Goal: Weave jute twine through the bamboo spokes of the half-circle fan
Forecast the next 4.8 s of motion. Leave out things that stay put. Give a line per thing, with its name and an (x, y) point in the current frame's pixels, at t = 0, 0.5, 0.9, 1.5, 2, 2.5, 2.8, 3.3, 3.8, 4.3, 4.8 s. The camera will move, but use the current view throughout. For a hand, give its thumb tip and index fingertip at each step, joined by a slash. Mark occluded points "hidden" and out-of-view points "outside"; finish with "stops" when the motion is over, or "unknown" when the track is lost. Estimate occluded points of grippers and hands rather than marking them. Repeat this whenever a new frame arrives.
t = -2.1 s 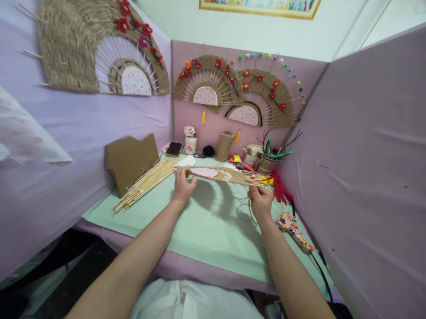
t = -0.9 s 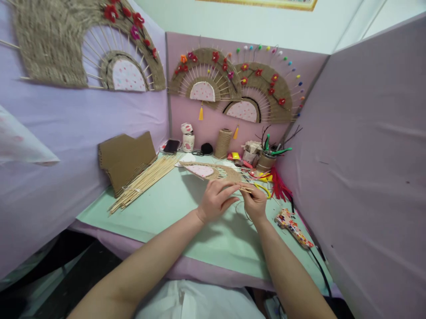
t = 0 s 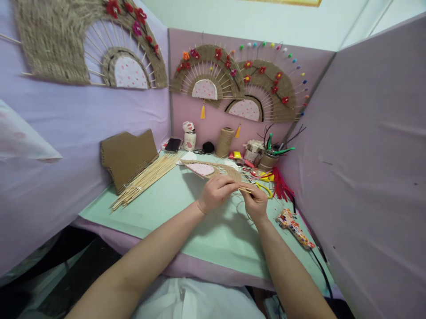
jute twine strand: (242, 209) (241, 208) (239, 206) (240, 206) (241, 207) (241, 206) (241, 202) (242, 200) (244, 201) (245, 204) (247, 203)
left hand: (235, 189)/(240, 186) (202, 179)/(211, 171) (201, 178)/(206, 170) (199, 177)/(204, 170) (197, 177)/(204, 170) (197, 177)/(204, 170) (198, 178)/(206, 171) (198, 178)/(206, 172) (199, 179)/(208, 173) (199, 179)/(208, 174) (202, 182)/(210, 176)
right hand: (241, 188)/(236, 185) (239, 190)/(236, 186) (236, 191)/(231, 187) (239, 188)/(236, 187) (240, 187)/(238, 188) (238, 187)/(236, 188) (241, 183)/(238, 182) (246, 182)/(243, 180) (251, 180)/(248, 178) (252, 179)/(250, 181) (254, 183)/(251, 184)

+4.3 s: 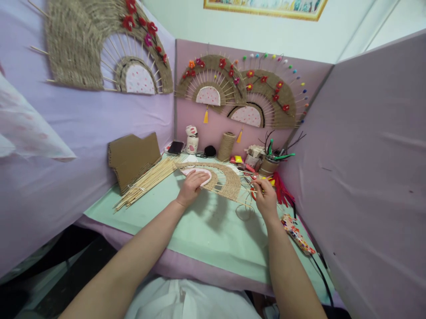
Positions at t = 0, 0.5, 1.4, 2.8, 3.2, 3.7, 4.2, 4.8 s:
half-circle woven jute fan: (216, 177) (219, 179) (218, 178) (213, 195) (201, 212) (195, 189) (201, 201) (203, 214)
jute twine strand: (246, 207) (249, 207) (244, 205) (257, 194) (251, 210) (247, 205) (239, 217) (242, 227)
left hand: (202, 182)/(211, 177) (205, 184)/(213, 179) (206, 185)/(211, 176) (212, 164)/(208, 163) (200, 184)/(198, 184) (181, 169)/(181, 169) (191, 175)/(190, 173) (201, 185)/(198, 184)
right hand: (254, 183)/(252, 185) (256, 187)/(253, 188) (248, 186)/(247, 187) (258, 172)/(256, 173) (237, 192)/(236, 194) (264, 178)/(262, 185) (243, 198)/(238, 189) (229, 186)/(231, 191)

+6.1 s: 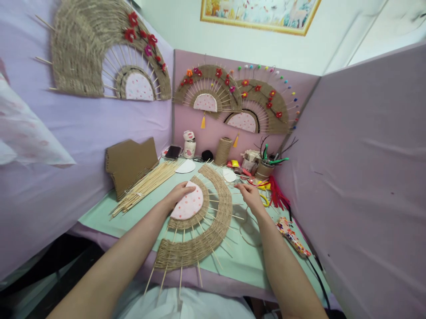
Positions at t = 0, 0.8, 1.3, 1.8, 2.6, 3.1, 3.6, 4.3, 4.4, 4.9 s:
half-circle woven jute fan: (200, 218) (200, 215) (200, 216) (200, 214) (198, 206) (198, 207) (198, 205) stops
jute twine strand: (245, 220) (242, 220) (242, 220) (240, 217) (239, 212) (241, 210) (237, 209) (239, 210) (239, 210) (232, 197)
left hand: (197, 188)/(195, 187) (194, 186)/(193, 185) (195, 186)/(193, 186) (194, 186)/(193, 185) (190, 183)/(189, 182) (189, 182)/(188, 181) (187, 181)/(187, 181) (187, 181)/(186, 180) stops
right hand: (238, 183)/(235, 187) (233, 189)/(230, 187) (231, 188)/(232, 194) (233, 190)/(231, 193) (233, 188)/(231, 189) (235, 184)/(230, 186) (231, 189)/(227, 185) (232, 187)/(229, 190) (231, 187)/(229, 191) (230, 191)/(229, 195)

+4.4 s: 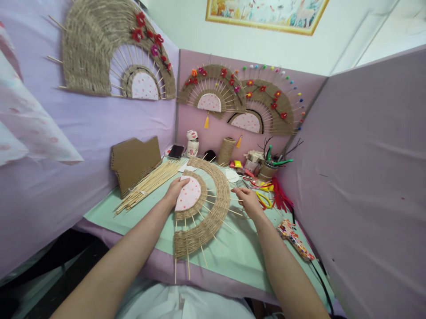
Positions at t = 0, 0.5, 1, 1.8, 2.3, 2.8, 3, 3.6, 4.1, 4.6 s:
half-circle woven jute fan: (200, 204) (200, 202) (199, 200) (199, 198) (199, 197) (198, 195) (198, 195) (197, 193) stops
jute twine strand: (242, 211) (235, 198) (236, 203) (236, 200) (237, 202) (237, 205) (237, 205) (236, 205) (233, 201) (227, 196)
left hand: (190, 180)/(189, 180) (188, 180)/(187, 179) (187, 179)/(185, 178) (185, 178)/(184, 177) (184, 178)/(183, 177) (183, 177)/(185, 178) (183, 177)/(185, 178) (182, 177)/(181, 176) (180, 176)/(179, 175) (180, 175)/(177, 174)
right hand: (234, 188)/(232, 192) (232, 192)/(232, 196) (232, 191)/(229, 194) (232, 190)/(229, 189) (233, 189)/(231, 192) (236, 186)/(231, 192) (233, 189)/(229, 193) (231, 188)/(228, 193) (229, 190)/(226, 193) (226, 194)/(224, 197)

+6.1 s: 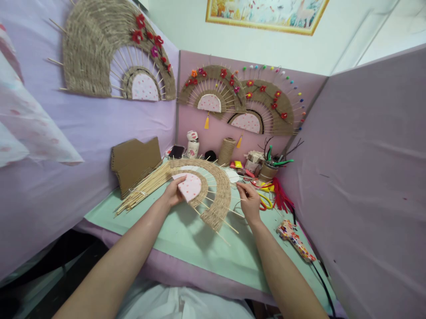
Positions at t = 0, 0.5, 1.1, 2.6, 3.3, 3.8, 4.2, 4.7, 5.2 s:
half-circle woven jute fan: (202, 187) (204, 185) (204, 184) (202, 183) (201, 182) (200, 181) (200, 179) stops
right hand: (239, 187)/(236, 185) (242, 186)/(241, 179) (240, 186)/(243, 183) (234, 189)/(231, 190) (233, 189)/(229, 188) (233, 189)/(230, 190) (234, 189)/(230, 188) (234, 188)/(232, 191) (235, 187)/(231, 192)

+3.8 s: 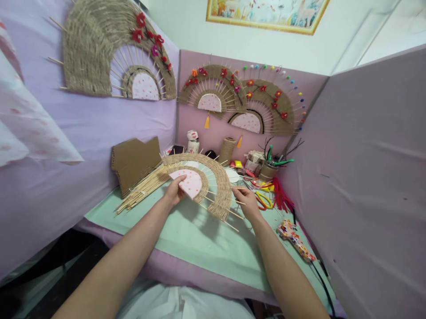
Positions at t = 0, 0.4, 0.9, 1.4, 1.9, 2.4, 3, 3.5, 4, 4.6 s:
half-circle woven jute fan: (200, 181) (200, 179) (199, 179) (198, 178) (197, 178) (195, 178) (195, 177) stops
jute twine strand: (238, 205) (239, 206) (239, 206) (239, 206) (240, 206) (233, 195) (235, 204) (236, 206) (235, 204) (235, 212)
right hand: (233, 189)/(231, 189) (234, 188)/(231, 188) (235, 188)/(232, 190) (235, 187)/(231, 191) (234, 188)/(231, 192) (231, 190)/(229, 194) (232, 190)/(229, 193) (235, 190)/(229, 189) (230, 192)/(226, 191) (230, 197)/(225, 195)

